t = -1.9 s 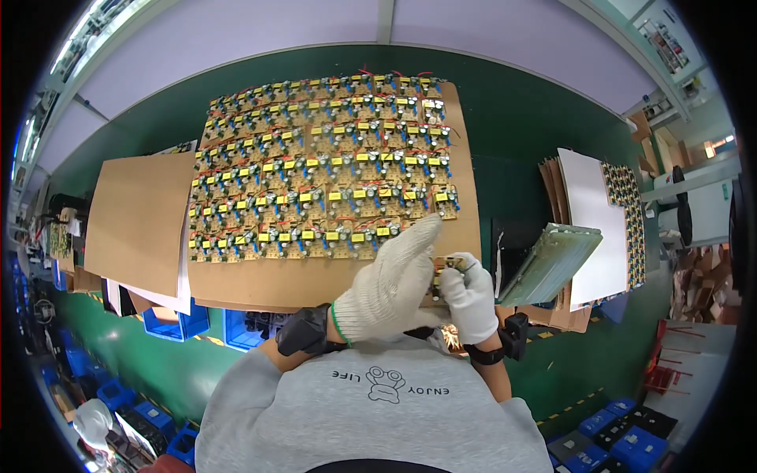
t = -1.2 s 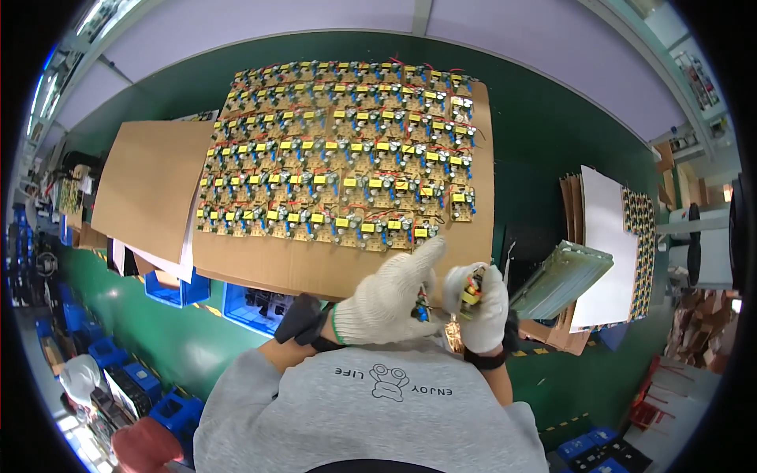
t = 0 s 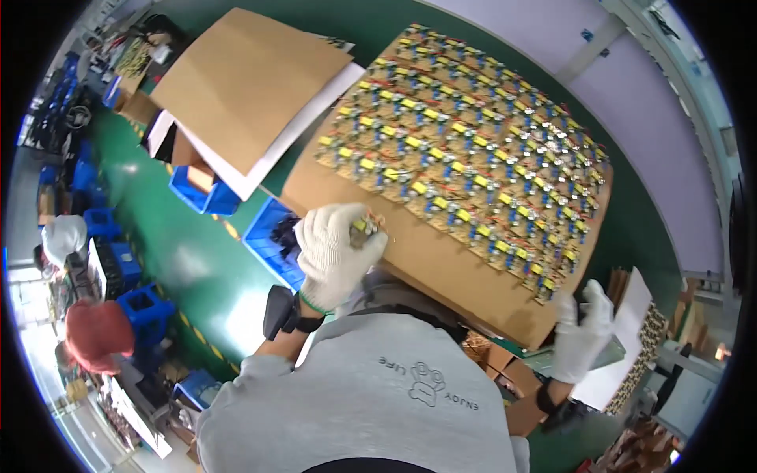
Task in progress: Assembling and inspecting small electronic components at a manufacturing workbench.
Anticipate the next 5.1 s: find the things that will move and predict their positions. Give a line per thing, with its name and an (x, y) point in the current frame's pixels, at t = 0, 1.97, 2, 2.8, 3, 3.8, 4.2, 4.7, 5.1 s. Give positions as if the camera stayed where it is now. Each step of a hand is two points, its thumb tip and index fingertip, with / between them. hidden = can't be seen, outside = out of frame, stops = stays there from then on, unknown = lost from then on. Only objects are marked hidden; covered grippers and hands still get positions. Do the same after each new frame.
small circuit board with yellow component: (365, 227) (308, 179) stops
strip of joined circuit boards: hidden (651, 322) (651, 322) (636, 305) (638, 324) (585, 361) (581, 357) (578, 360) (597, 377)
left hand: (371, 235)/(359, 213) (494, 227)/(495, 192) (499, 232)/(502, 199) (525, 239)/(550, 215) (541, 244)/(569, 222) (561, 309)/(589, 287) (577, 346)/(602, 328) (573, 367)/(594, 347) (576, 371)/(586, 352)
right hand: (559, 298)/(584, 283) (604, 362)/(606, 373) (606, 355)/(609, 365) (626, 302)/(633, 298) (628, 317)/(628, 313) (571, 349)/(564, 359) (578, 350)/(569, 352) (578, 356)/(565, 350) (580, 366)/(588, 362)

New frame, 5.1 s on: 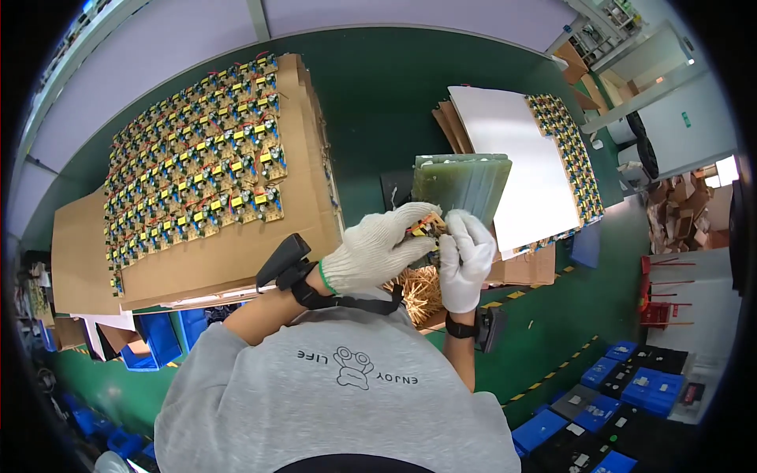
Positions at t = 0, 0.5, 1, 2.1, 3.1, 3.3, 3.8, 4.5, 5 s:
strip of joined circuit boards: (427, 233) (429, 196) (469, 228) (463, 221) (193, 299) (124, 327) (98, 311) (98, 320) (97, 325)
small circuit board with yellow component: hidden hidden hidden hidden hidden (185, 292) (141, 278) (128, 284) (118, 288)
left hand: (430, 244)/(429, 214) (387, 194)/(388, 169) (402, 237)/(390, 189) (409, 250)/(401, 210) (237, 284)/(227, 258) (186, 317)/(155, 287) (130, 304)/(108, 288) (147, 317)/(115, 286) (144, 318)/(124, 304)
right hand: (443, 234)/(450, 221) (419, 253)/(421, 238) (463, 231)/(470, 233) (481, 220)/(477, 220) (274, 230)/(275, 247) (177, 252)/(191, 283) (149, 286)/(145, 249) (131, 309)/(140, 298) (139, 275)/(154, 280)

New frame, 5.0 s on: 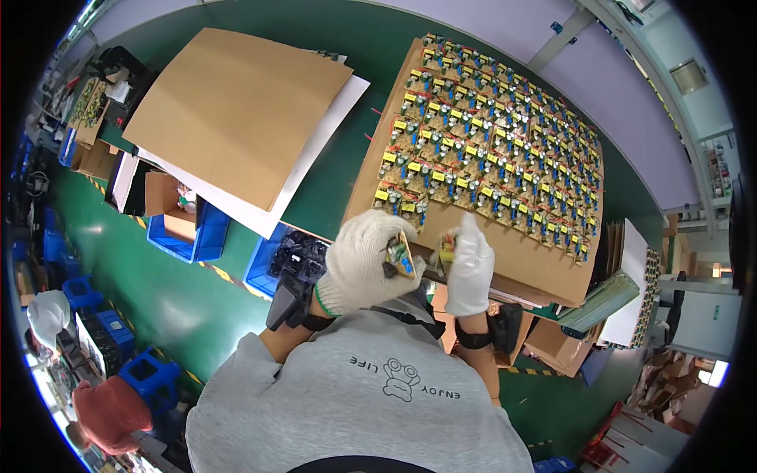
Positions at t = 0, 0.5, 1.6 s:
strip of joined circuit boards: (400, 255) (375, 244) (484, 276)
small circuit board with yellow component: (447, 251) (435, 228) (431, 218)
left hand: (416, 266)/(410, 238) (395, 251)/(383, 217) (472, 285)/(501, 206)
right hand: (452, 219)/(447, 230) (434, 247)/(447, 213) (529, 246)/(505, 252)

